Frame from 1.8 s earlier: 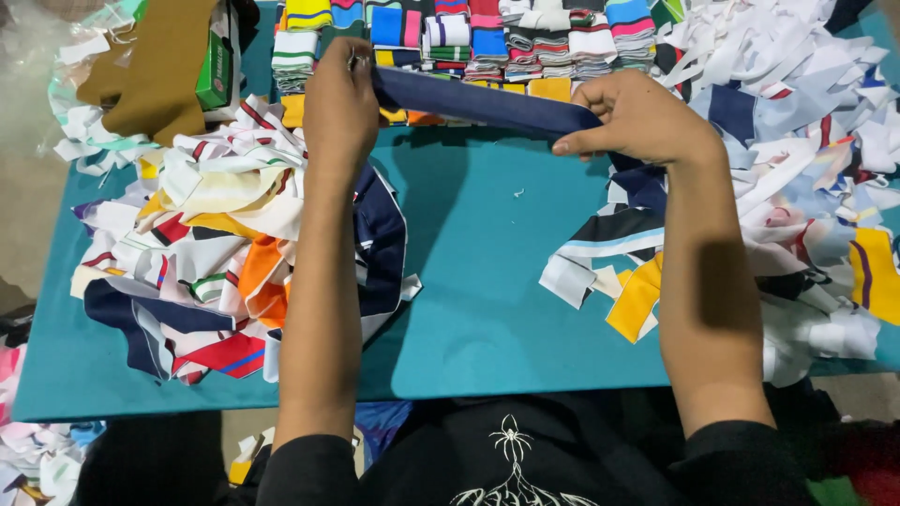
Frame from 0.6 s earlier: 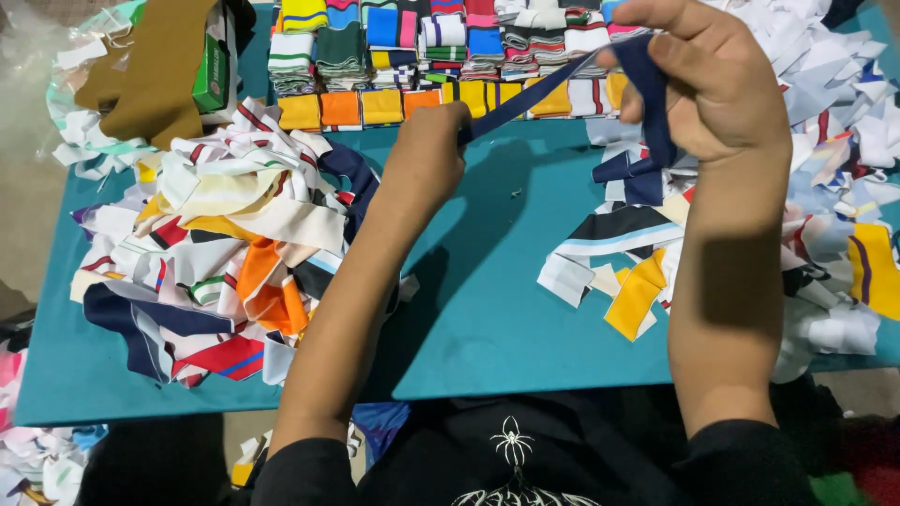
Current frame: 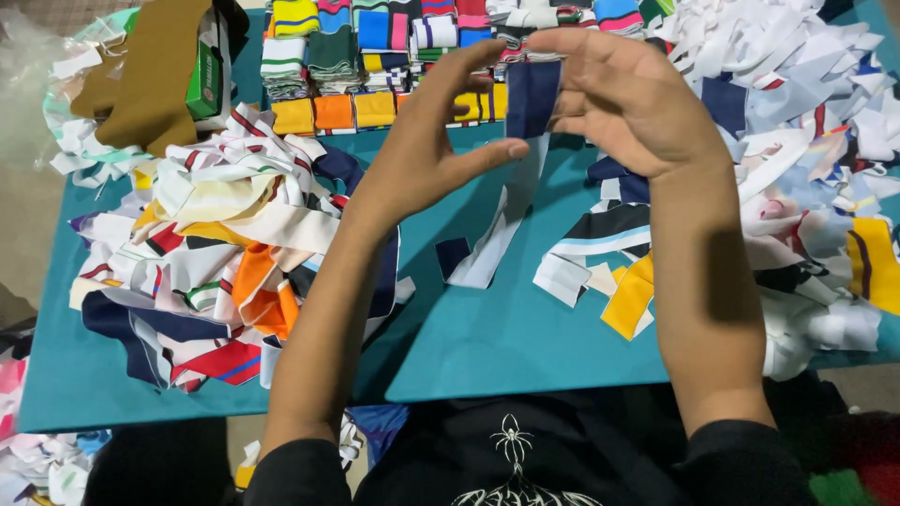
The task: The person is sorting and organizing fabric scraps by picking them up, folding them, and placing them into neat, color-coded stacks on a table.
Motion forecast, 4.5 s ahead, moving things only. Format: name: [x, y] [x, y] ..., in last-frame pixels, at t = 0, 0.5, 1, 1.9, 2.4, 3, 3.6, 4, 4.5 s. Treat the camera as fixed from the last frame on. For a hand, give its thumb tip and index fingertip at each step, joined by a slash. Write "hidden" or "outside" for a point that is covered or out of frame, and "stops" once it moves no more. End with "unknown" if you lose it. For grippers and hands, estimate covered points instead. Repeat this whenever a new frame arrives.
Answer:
navy fabric strip with pale blue back: [523, 176] [511, 176] [499, 178] [497, 178] [497, 176] [506, 171] [511, 182] [513, 181] [539, 228]
left hand: [521, 148]/[501, 47] [489, 114]/[483, 115] [495, 117]/[492, 119] [497, 115]/[491, 117] [495, 115]/[486, 112] [492, 116]/[483, 116] [502, 118]/[503, 123] [500, 119]/[500, 75] [481, 267]/[537, 242]
right hand: [566, 71]/[530, 43] [531, 77]/[509, 85] [512, 102]/[510, 130] [503, 111]/[496, 116] [504, 105]/[498, 114] [498, 124]/[483, 88] [543, 110]/[509, 110] [510, 124]/[506, 116] [525, 138]/[525, 138]

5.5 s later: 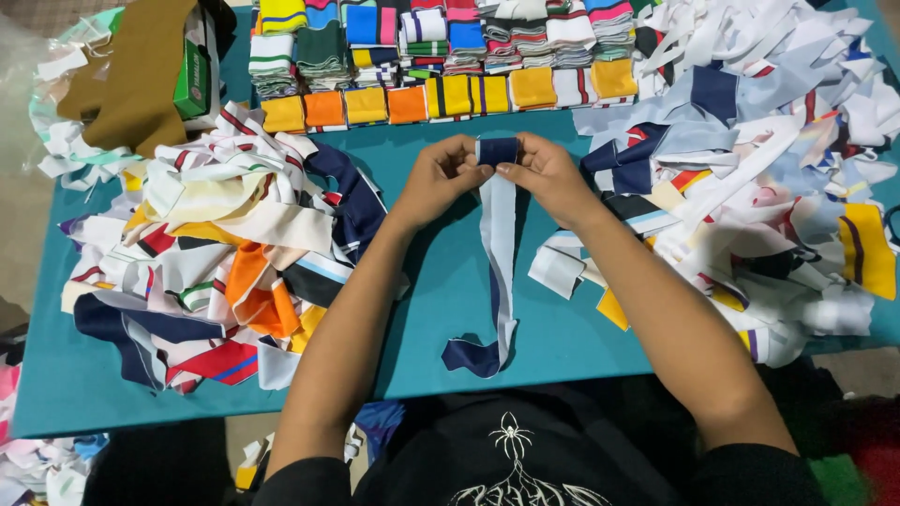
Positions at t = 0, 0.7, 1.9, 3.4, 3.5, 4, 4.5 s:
navy fabric strip with pale blue back: [498, 232] [494, 236] [502, 225] [491, 221] [490, 219] [482, 218] [480, 217]
left hand: [490, 171]/[493, 159] [497, 169]/[495, 150] [498, 165]/[500, 154] [498, 168]/[498, 159] [495, 161]/[494, 158] [491, 160]/[498, 150] [487, 161]/[490, 141]
right hand: [495, 165]/[488, 155] [499, 160]/[490, 148] [499, 154]/[495, 154] [505, 144]/[501, 147] [500, 151]/[494, 150] [501, 154]/[500, 148] [520, 144]/[505, 129]

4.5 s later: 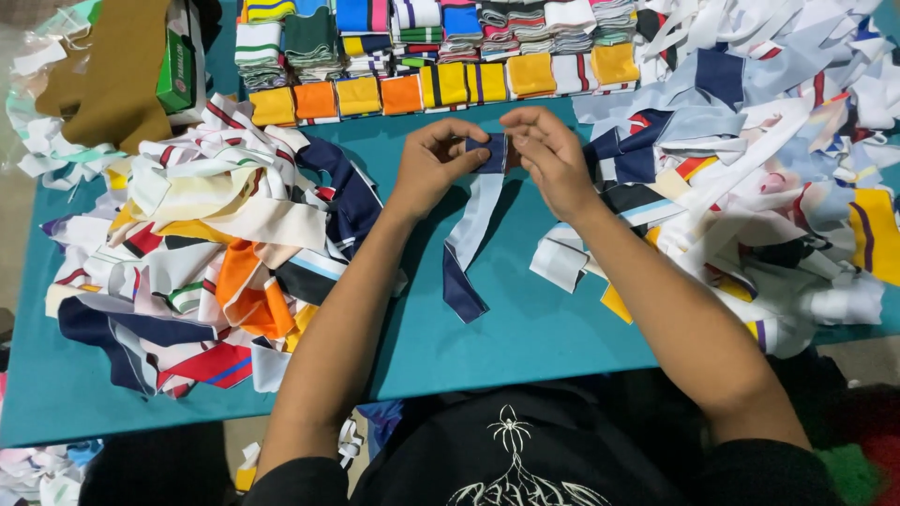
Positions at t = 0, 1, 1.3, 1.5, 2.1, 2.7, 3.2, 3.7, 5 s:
navy fabric strip with pale blue back: [478, 211] [481, 199] [483, 202] [482, 194] [487, 187] [494, 188] [489, 181] [490, 172] [492, 167]
left hand: [484, 152]/[486, 133] [486, 146]/[495, 137] [487, 146]/[496, 134] [490, 153]/[487, 121] [497, 152]/[489, 154] [472, 151]/[493, 142] [490, 152]/[489, 123] [492, 148]/[493, 144] [485, 156]/[487, 136]
right hand: [518, 135]/[501, 119] [504, 148]/[501, 140] [520, 143]/[502, 141] [517, 134]/[503, 120] [491, 151]/[488, 142] [511, 150]/[501, 144] [496, 150]/[489, 146] [495, 146]/[493, 139] [518, 138]/[500, 132]

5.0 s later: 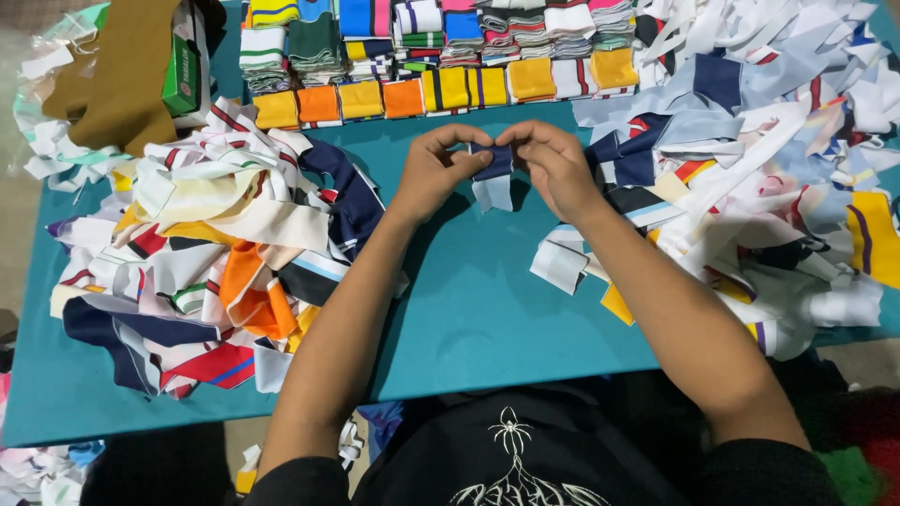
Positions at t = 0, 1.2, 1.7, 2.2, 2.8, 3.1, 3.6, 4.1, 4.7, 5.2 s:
navy fabric strip with pale blue back: [492, 170] [491, 145] [491, 159] [497, 149] [503, 158] [569, 78] [570, 67] stops
left hand: [485, 159]/[487, 139] [490, 150]/[498, 136] [491, 155]/[493, 137] [501, 167]/[497, 130] [493, 158]/[484, 119] [484, 150]/[484, 126] [485, 152]/[488, 134] stops
right hand: [518, 141]/[500, 135] [501, 146]/[498, 137] [515, 142]/[497, 132] [511, 136]/[510, 135] [521, 148]/[518, 140] [581, 61]/[584, 58] [583, 54]/[588, 70] [589, 65]/[592, 62] [585, 67]/[592, 65] [583, 58]/[600, 61]

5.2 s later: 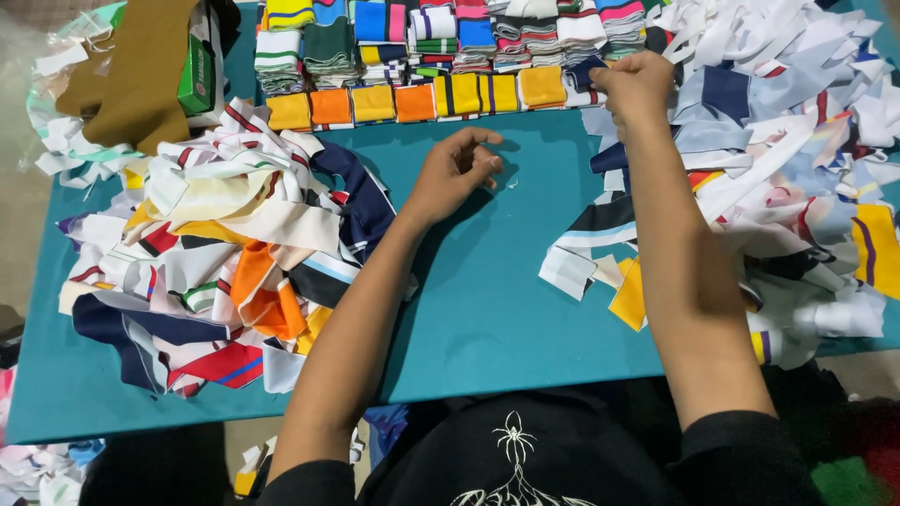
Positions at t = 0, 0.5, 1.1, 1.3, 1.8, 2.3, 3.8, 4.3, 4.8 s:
navy fabric strip with pale blue back: [610, 162] [610, 162] [610, 162] [610, 162] [610, 162] [643, 166] [533, 140] [671, 65] [601, 154]
left hand: [498, 159]/[502, 142] [498, 160]/[502, 143] [499, 162]/[503, 147] [499, 161]/[504, 146] [499, 161]/[504, 147] [501, 166]/[506, 153] [372, 94]/[372, 112] [473, 149]/[486, 128] [497, 181]/[511, 191]
right hand: [592, 69]/[610, 72] [602, 72]/[614, 74] [587, 85]/[573, 78] [596, 92]/[572, 74] [583, 95]/[568, 79] [605, 170]/[602, 139] [613, 147]/[606, 120] outside [616, 78]/[604, 41]

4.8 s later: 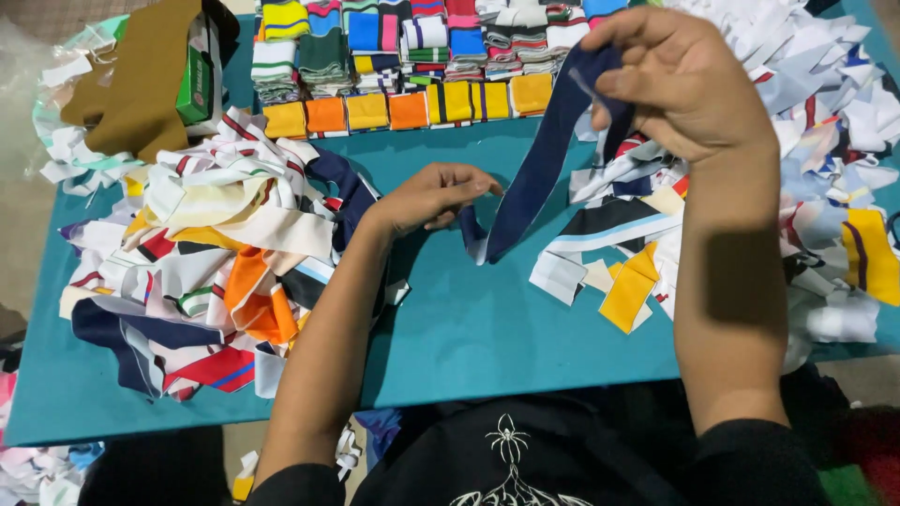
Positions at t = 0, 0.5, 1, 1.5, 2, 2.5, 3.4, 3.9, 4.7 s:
navy fabric strip with pale blue back: [541, 162] [501, 141] [491, 153] [498, 160] [522, 133] [525, 175] [504, 206] stops
left hand: [488, 186]/[503, 196] [501, 132]/[481, 77] [511, 116]/[493, 134] [513, 118]/[505, 133] [519, 170]/[527, 146] [501, 198]/[508, 203] [500, 122]/[497, 129] stops
right hand: [598, 86]/[587, 50] [546, 104]/[509, 83] [549, 96]/[530, 75] [526, 108]/[523, 127] [549, 65]/[546, 62] [575, 45]/[569, 52] [504, 116]/[498, 122] stops

